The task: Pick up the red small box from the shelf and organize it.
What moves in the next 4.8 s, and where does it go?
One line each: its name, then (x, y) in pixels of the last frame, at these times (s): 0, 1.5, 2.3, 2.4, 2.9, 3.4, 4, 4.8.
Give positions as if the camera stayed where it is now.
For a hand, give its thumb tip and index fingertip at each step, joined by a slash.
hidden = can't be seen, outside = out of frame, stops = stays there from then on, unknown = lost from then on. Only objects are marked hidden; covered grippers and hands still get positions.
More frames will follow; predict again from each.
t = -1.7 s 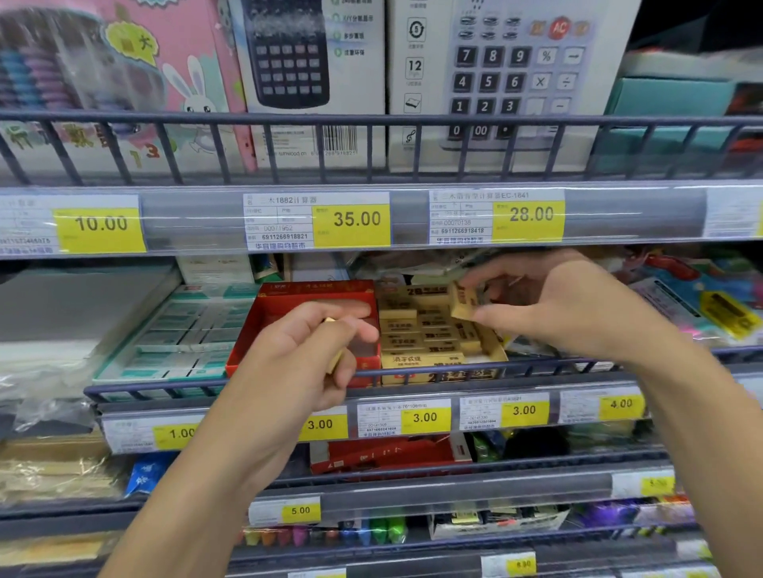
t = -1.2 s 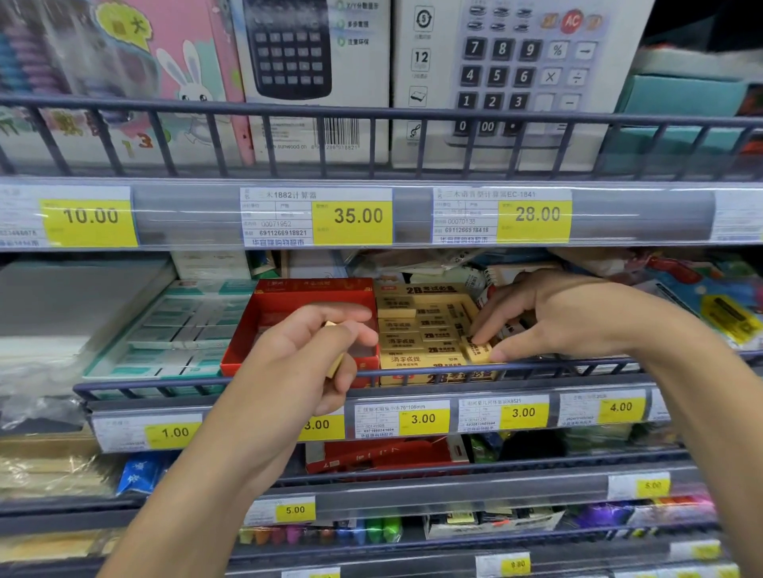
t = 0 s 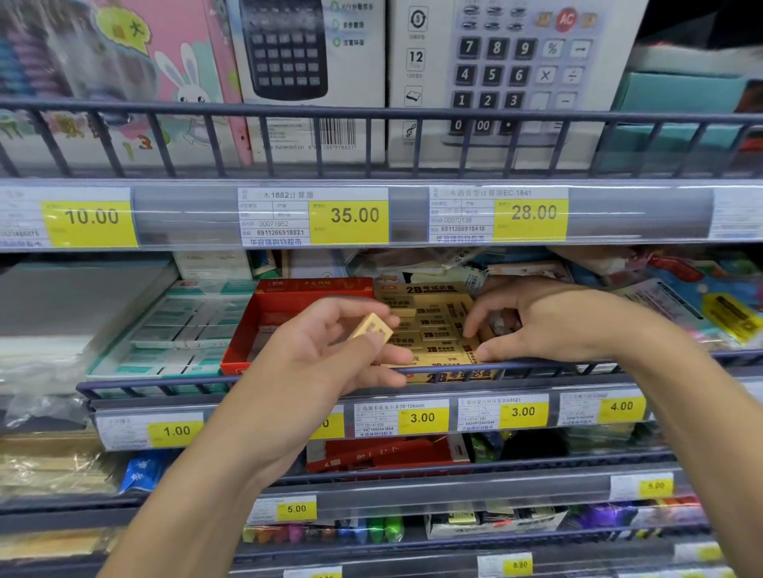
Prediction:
yellow 2B eraser: (371, 330) (430, 303) hidden hidden hidden hidden hidden hidden
left hand: (373, 334)/(385, 318) (375, 356)/(355, 355) (321, 405)/(334, 381) (322, 471)/(333, 449) outside outside outside outside
right hand: (470, 351)/(464, 338) (432, 300)/(427, 291) (438, 380)/(427, 355) (453, 460)/(442, 437) outside outside outside outside

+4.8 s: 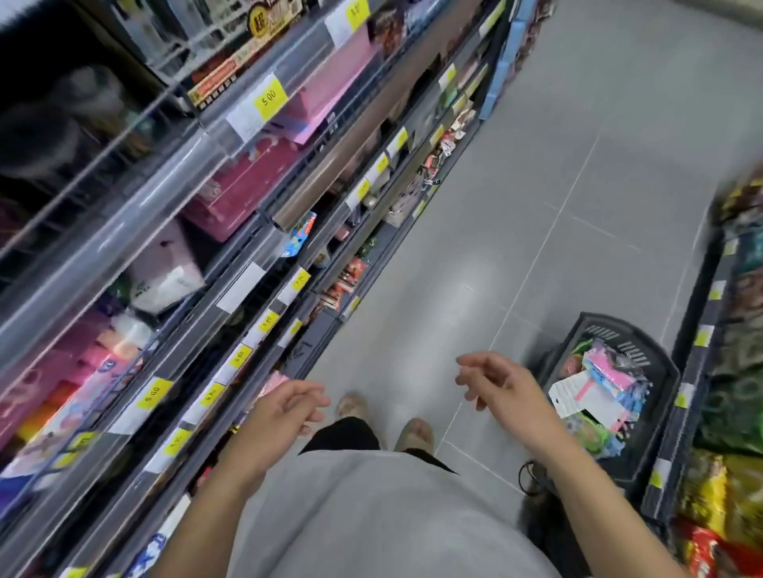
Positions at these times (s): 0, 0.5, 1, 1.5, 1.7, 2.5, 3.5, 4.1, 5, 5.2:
left hand: (314, 396)/(323, 391) (172, 193)/(191, 186) outside outside outside outside outside outside outside outside
right hand: (466, 372)/(457, 365) (366, 214)/(354, 204) outside outside outside outside outside outside outside outside

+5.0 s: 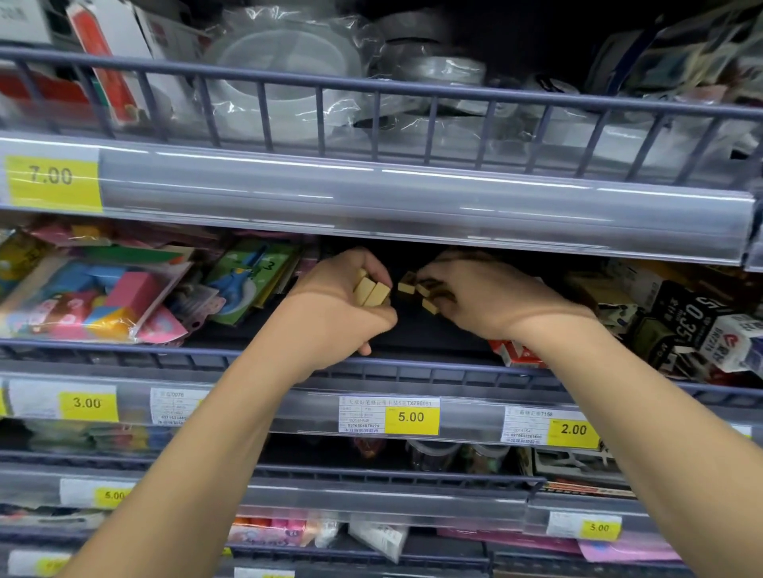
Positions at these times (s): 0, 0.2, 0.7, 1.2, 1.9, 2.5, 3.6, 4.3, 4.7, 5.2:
bunch of yellow erasers: (371, 292) (371, 296) (367, 291) (365, 292) (363, 292) (353, 296) (349, 291) (362, 299) stops
yellow 2B eraser: hidden hidden hidden hidden hidden hidden hidden (476, 312) (473, 317) (449, 315)
left hand: (382, 309)/(390, 286) (391, 311)/(387, 288) (421, 315)/(378, 279) (385, 319)/(381, 289) (400, 314)/(387, 259) (374, 321)/(370, 281) (381, 314)/(369, 272) (387, 324)/(377, 285) stops
right hand: (435, 297)/(409, 272) (447, 306)/(423, 304) (384, 298)/(385, 284) (436, 290)/(411, 262) (397, 303)/(387, 288) (409, 300)/(391, 261) (395, 299)/(383, 278) (468, 317)/(445, 296) (466, 314)/(450, 303) (447, 319)/(433, 302)

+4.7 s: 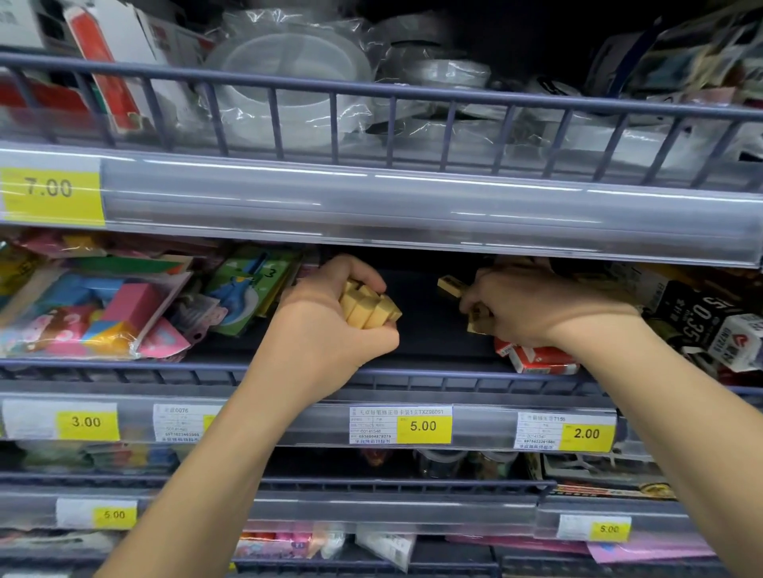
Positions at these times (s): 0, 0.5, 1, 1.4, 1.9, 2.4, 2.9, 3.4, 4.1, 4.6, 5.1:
bunch of yellow erasers: (368, 306) (370, 304) (342, 377) outside outside outside hidden hidden outside outside outside
yellow 2B eraser: (479, 322) (455, 320) (468, 382) outside outside outside outside outside outside outside outside
left hand: (394, 331)/(383, 293) (394, 328)/(383, 291) (391, 403)/(367, 343) outside outside outside unknown
right hand: (472, 319)/(455, 308) (453, 324)/(439, 308) (463, 408)/(456, 370) outside outside outside outside outside outside outside outside

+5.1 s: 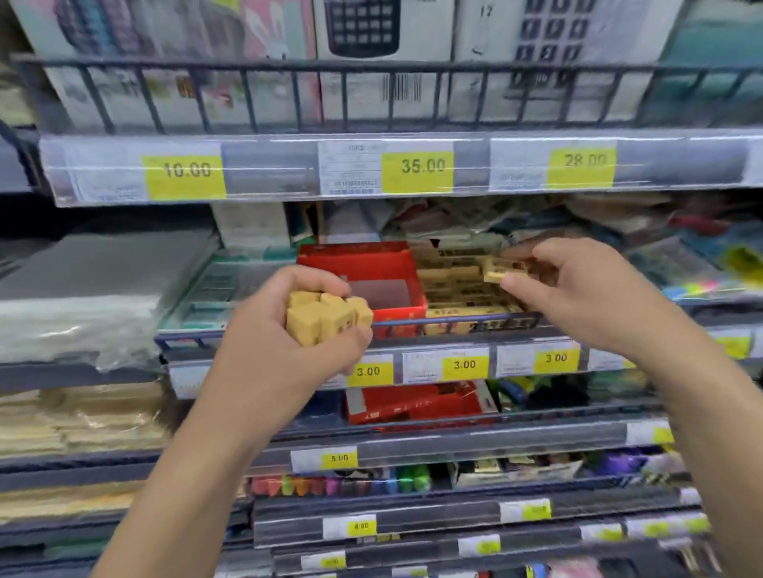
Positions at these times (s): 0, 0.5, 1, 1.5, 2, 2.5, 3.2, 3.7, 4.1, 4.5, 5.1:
bunch of yellow erasers: (325, 317) (339, 302) (361, 302) (372, 312) (363, 315) (377, 296) (405, 280) (397, 279) (402, 279) (384, 283) (398, 275)
yellow 2B eraser: (502, 271) (476, 277) (470, 278) hidden hidden hidden hidden hidden hidden hidden hidden
yellow 2B eraser: hidden hidden hidden (410, 314) (420, 314) (438, 280) (501, 260) (493, 270) hidden hidden hidden
left hand: (370, 339)/(348, 297) (383, 321)/(361, 281) (403, 323)/(381, 284) (421, 339)/(403, 297) (412, 325)/(398, 294) (424, 299)/(410, 275) (452, 283)/(426, 259) (445, 287)/(424, 264) (465, 269)/(427, 271) (428, 266)/(409, 259) (447, 282)/(430, 255)
right hand: (500, 275)/(496, 259) (462, 271)/(458, 264) (461, 270)/(456, 263) (419, 331)/(393, 300) (428, 294)/(420, 286) (437, 314)/(434, 251) (501, 261)/(490, 249) (486, 268)/(477, 258) (434, 314)/(414, 254) (437, 302)/(418, 244) (439, 304)/(436, 240)

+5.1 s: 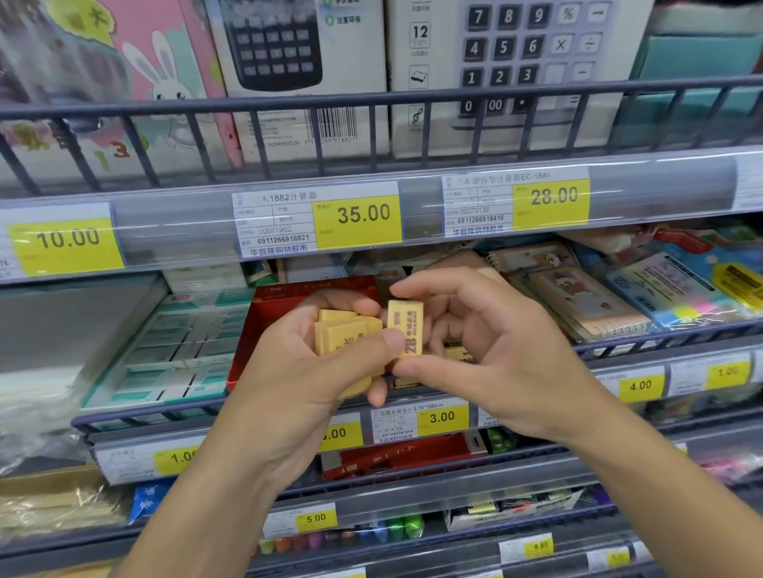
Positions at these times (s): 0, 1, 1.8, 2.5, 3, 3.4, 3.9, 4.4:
bunch of yellow erasers: (346, 342) (321, 333) (348, 341) (318, 340) (330, 342) (325, 345) (321, 341) (326, 334)
yellow 2B eraser: (405, 328) (451, 317) hidden hidden hidden hidden hidden hidden
yellow 2B eraser: hidden hidden (373, 332) (393, 322) (404, 320) (395, 331) (483, 282) (451, 332)
left hand: (403, 348)/(384, 313) (359, 312)/(349, 303) (378, 358)/(377, 327) (370, 339)/(357, 312) (380, 327)/(368, 321) (385, 340)/(366, 323) (373, 318)/(357, 312) (378, 353)/(361, 321)
right hand: (400, 366)/(393, 292) (451, 321)/(449, 314) (399, 338)/(373, 310) (406, 347)/(403, 302) (398, 344)/(394, 302) (394, 352)/(389, 296) (484, 293)/(480, 272) (451, 343)/(459, 334)

